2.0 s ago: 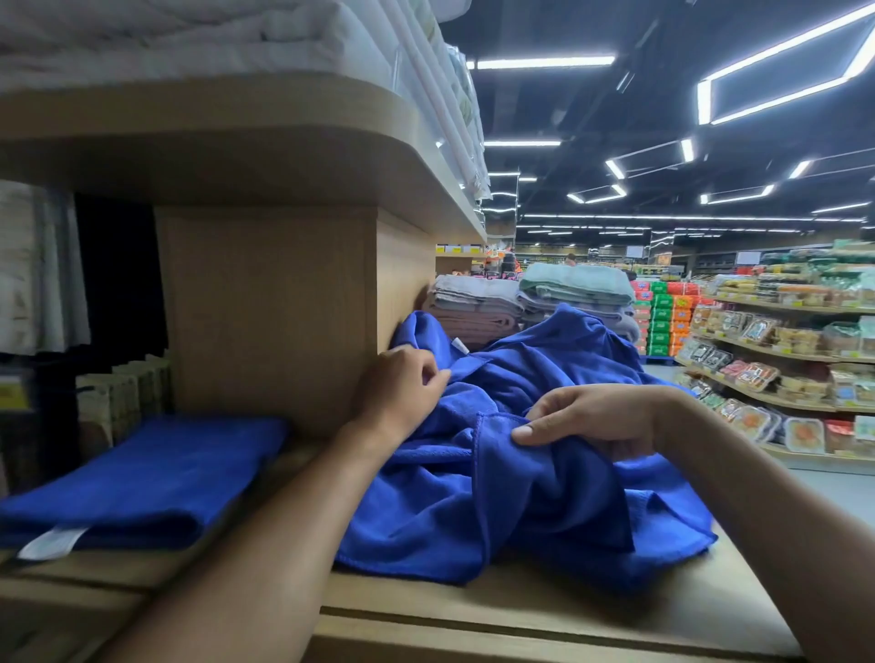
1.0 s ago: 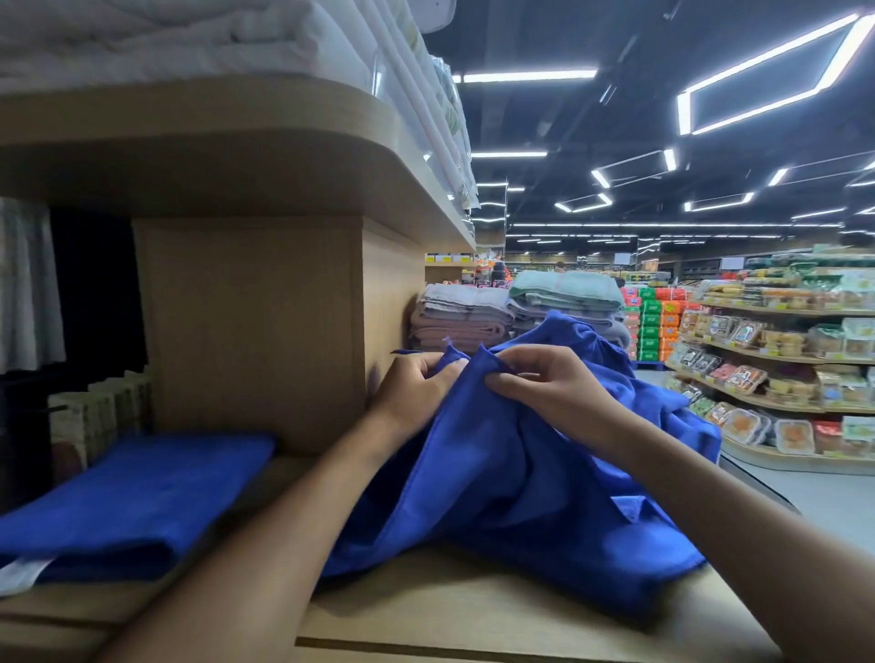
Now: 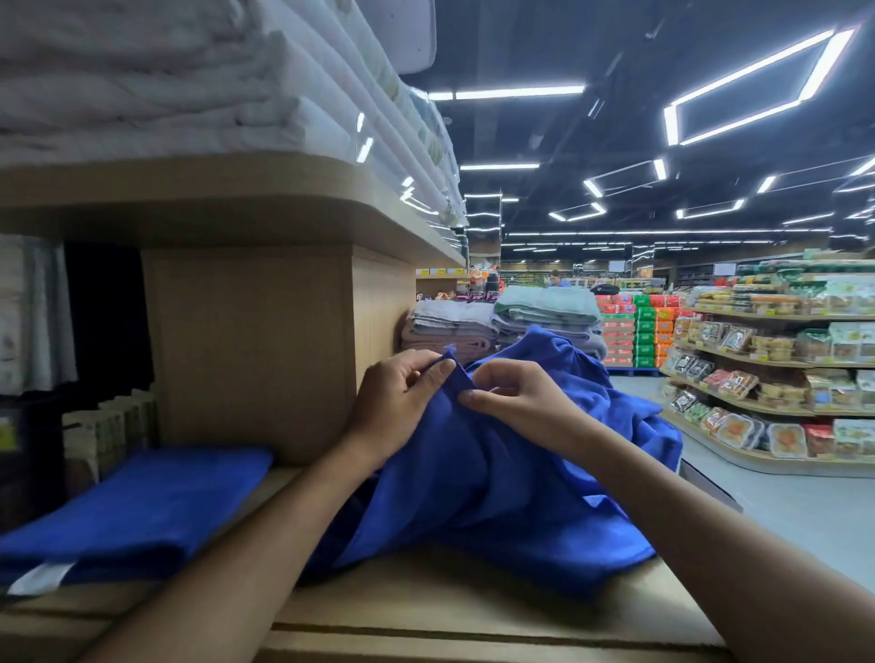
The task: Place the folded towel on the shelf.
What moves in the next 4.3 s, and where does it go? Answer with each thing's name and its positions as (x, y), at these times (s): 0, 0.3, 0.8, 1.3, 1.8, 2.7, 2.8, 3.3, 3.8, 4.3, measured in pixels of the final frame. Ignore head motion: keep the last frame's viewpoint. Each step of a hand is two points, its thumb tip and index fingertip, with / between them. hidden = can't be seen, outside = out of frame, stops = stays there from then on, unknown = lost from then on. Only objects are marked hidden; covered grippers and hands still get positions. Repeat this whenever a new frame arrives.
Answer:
blue towel: (479, 478) (470, 452) (406, 475) (296, 581) (221, 549) outside outside outside outside outside
left hand: (448, 362)/(459, 370) (420, 271)/(434, 271) (325, 79)/(313, 149) (170, 31)/(197, 102) (245, 69)/(232, 131) (90, 146)/(32, 221) (93, 153)/(34, 222) outside outside outside/(8, 400)
right hand: (462, 397)/(471, 403) (473, 384)/(487, 403) (569, 446)/(576, 446) (588, 445)/(636, 458) (450, 605)/(465, 629) outside outside outside (472, 526)/(482, 462) (656, 379)/(663, 455)

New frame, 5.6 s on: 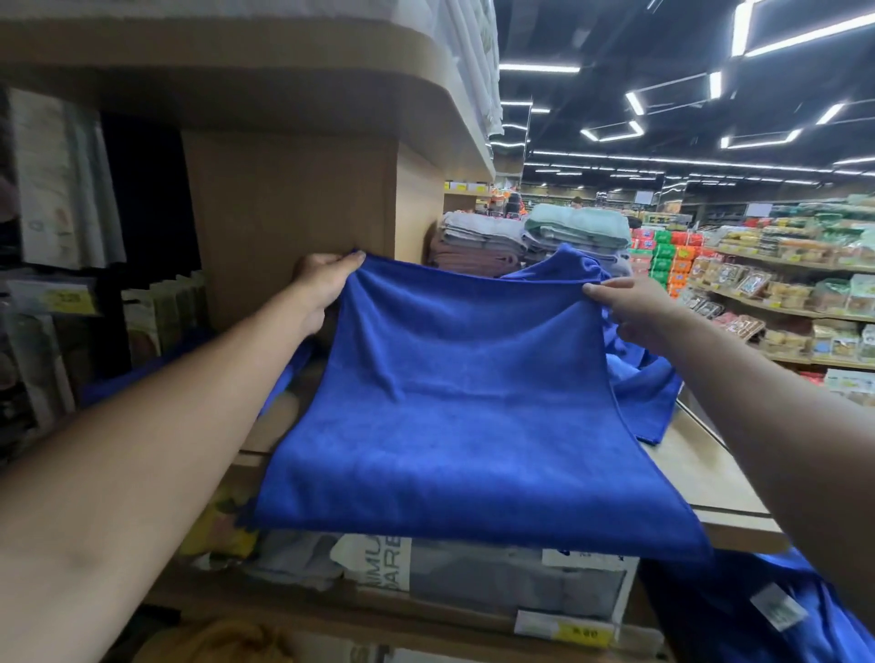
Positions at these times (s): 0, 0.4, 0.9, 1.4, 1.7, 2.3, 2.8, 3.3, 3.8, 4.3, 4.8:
blue towel: (472, 410) (475, 398) (469, 468) (461, 460) (465, 468) (521, 450) (519, 444) (461, 428) (406, 440) (410, 446) (419, 440)
left hand: (367, 252)/(365, 267) (333, 248)/(335, 257) (267, 479)/(264, 498) (417, 423)/(414, 389) (419, 432)/(419, 394) (488, 424)/(480, 382) (501, 444)/(490, 403) (403, 353)/(419, 361) (319, 344)/(341, 343) (376, 388)/(378, 373) (378, 393)/(377, 368)
right hand: (583, 288)/(583, 294) (636, 288)/(636, 290) (679, 514)/(685, 527) (463, 437)/(493, 425) (500, 461)/(535, 405) (642, 429)/(697, 470) (631, 411)/(632, 419) (482, 285)/(481, 278) (322, 372)/(328, 380) (396, 404)/(405, 385) (468, 391)/(510, 442)

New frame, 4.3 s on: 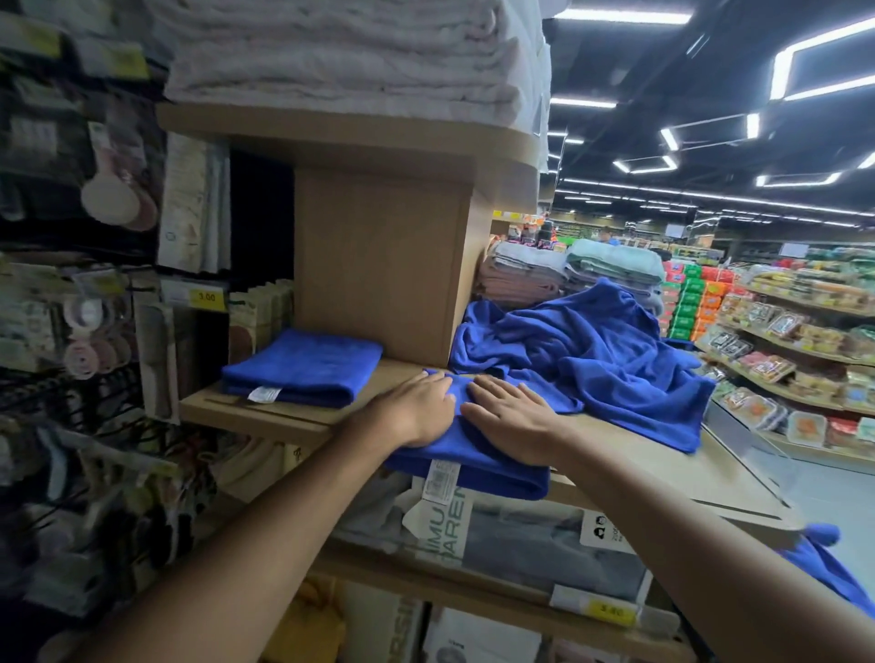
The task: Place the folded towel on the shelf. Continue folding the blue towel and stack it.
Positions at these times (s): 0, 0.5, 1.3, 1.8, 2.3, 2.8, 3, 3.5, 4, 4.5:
blue towel: (468, 440) (477, 435) (381, 294) (317, 345) (301, 345) stops
blue towel: hidden hidden hidden hidden (616, 350) (606, 369) (609, 358) (570, 394) (575, 402) (593, 360)
left hand: (446, 388)/(443, 377) (447, 392)/(443, 373) (339, 279)/(336, 275) (277, 332)/(276, 323) (462, 323)/(473, 327) (537, 360)/(544, 361) (517, 300)/(535, 335) (513, 338)/(501, 343) (509, 332)/(504, 336) (504, 325)/(513, 324)
right hand: (463, 403)/(465, 389) (526, 396)/(556, 442) (419, 276)/(426, 278) (350, 333)/(371, 345) (495, 325)/(494, 335) (599, 350)/(604, 354) (568, 330)/(584, 337) (588, 348)/(608, 356) (606, 335)/(573, 335) (627, 327)/(625, 311)

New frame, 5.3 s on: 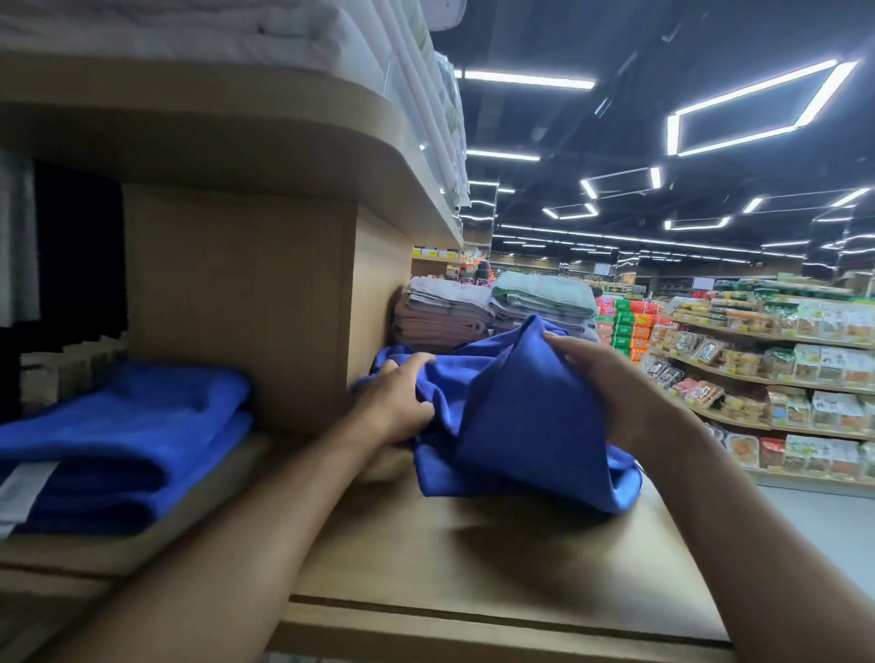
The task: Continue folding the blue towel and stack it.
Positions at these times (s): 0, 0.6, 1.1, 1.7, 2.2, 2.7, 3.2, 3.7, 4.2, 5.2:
blue towel: (526, 417) (528, 441) (523, 415) (515, 498) (507, 506) (510, 521) (493, 510) (513, 499) (676, 442) hidden
left hand: (422, 404)/(435, 357) (482, 388)/(485, 394) (444, 368)/(437, 364) (409, 388)/(407, 386) (431, 351)/(426, 369) (431, 390)/(431, 401) (475, 348)/(483, 373) (492, 307)/(499, 317) outside outside
right hand: (534, 343)/(518, 364) (526, 343)/(515, 359) (548, 346)/(525, 349) (532, 379)/(543, 403) (481, 470)/(516, 471) (481, 446)/(482, 459) (477, 383)/(494, 391) (497, 333)/(516, 354) (656, 190)/(653, 233) (754, 458)/(767, 406)

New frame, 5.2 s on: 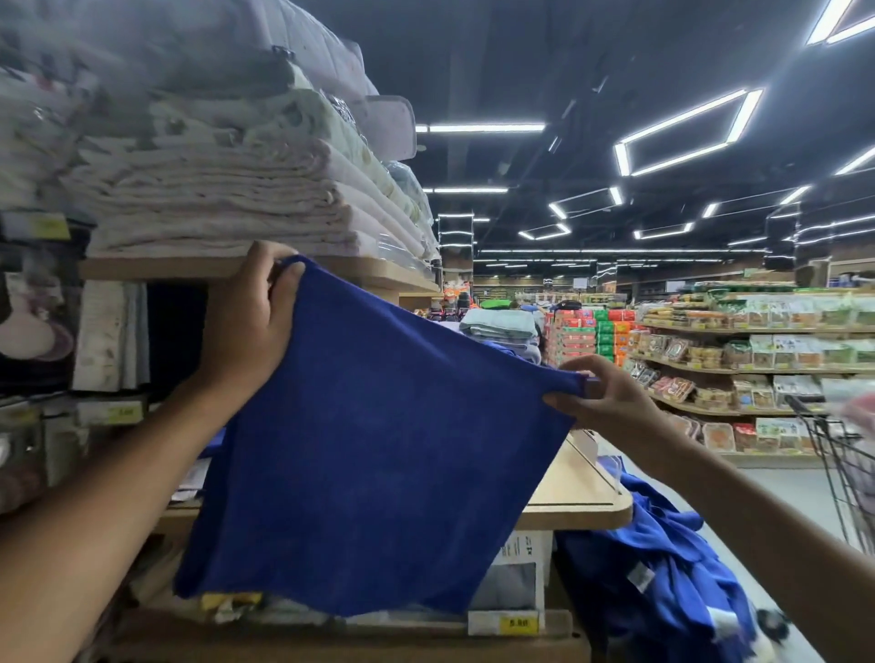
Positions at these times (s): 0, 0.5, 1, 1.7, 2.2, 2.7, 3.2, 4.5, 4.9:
blue towel: (376, 451) (412, 529) (435, 517) (438, 476) (434, 459) (429, 490) (428, 498) (454, 481) (398, 477)
left hand: (294, 266)/(294, 262) (287, 355)/(298, 373) (317, 375)/(311, 387) (341, 381)/(342, 385) (340, 365)/(342, 369) (303, 489)/(303, 485) (403, 476)/(396, 452) (440, 479)/(432, 454) (356, 421)/(363, 421)
right hand: (545, 400)/(552, 379) (555, 406)/(546, 401) (554, 387)/(546, 391) (521, 404)/(519, 402) (523, 384)/(518, 384) (567, 518)/(548, 509) (439, 477)/(463, 478) (517, 447)/(523, 448) (391, 383)/(396, 382)

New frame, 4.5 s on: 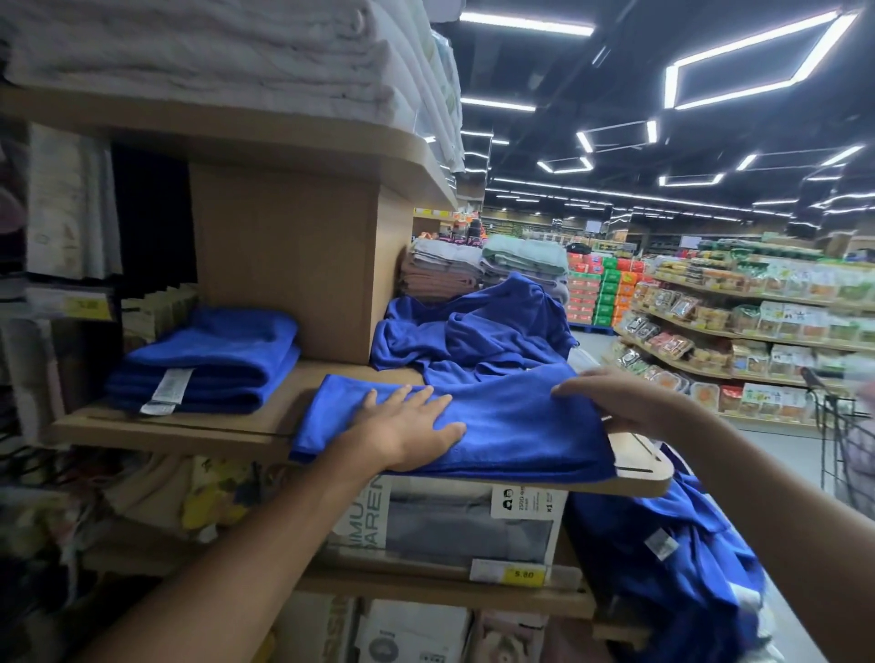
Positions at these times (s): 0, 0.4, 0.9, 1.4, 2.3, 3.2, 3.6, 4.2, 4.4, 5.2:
blue towel: (472, 424) (411, 414) (383, 417) (382, 431) (308, 293) (241, 332) (222, 329) stops
blue towel: hidden hidden hidden hidden hidden (461, 345) (464, 351) (461, 357) (450, 376) (469, 394)
left hand: (460, 422)/(448, 392) (368, 346)/(375, 347) (325, 363)/(338, 358) (355, 386)/(356, 370) (258, 286)/(267, 289) (254, 290)/(265, 290) (424, 338)/(435, 336) (412, 301)/(415, 314) (413, 342)/(406, 324) (438, 307)/(452, 311)
right hand: (550, 396)/(554, 398) (414, 307)/(421, 306) (353, 355)/(359, 372) (377, 391)/(393, 372) (342, 275)/(350, 256) (325, 302)/(332, 317) (488, 352)/(482, 336) (481, 319)/(478, 340) (469, 325)/(502, 339) (434, 339)/(457, 332)

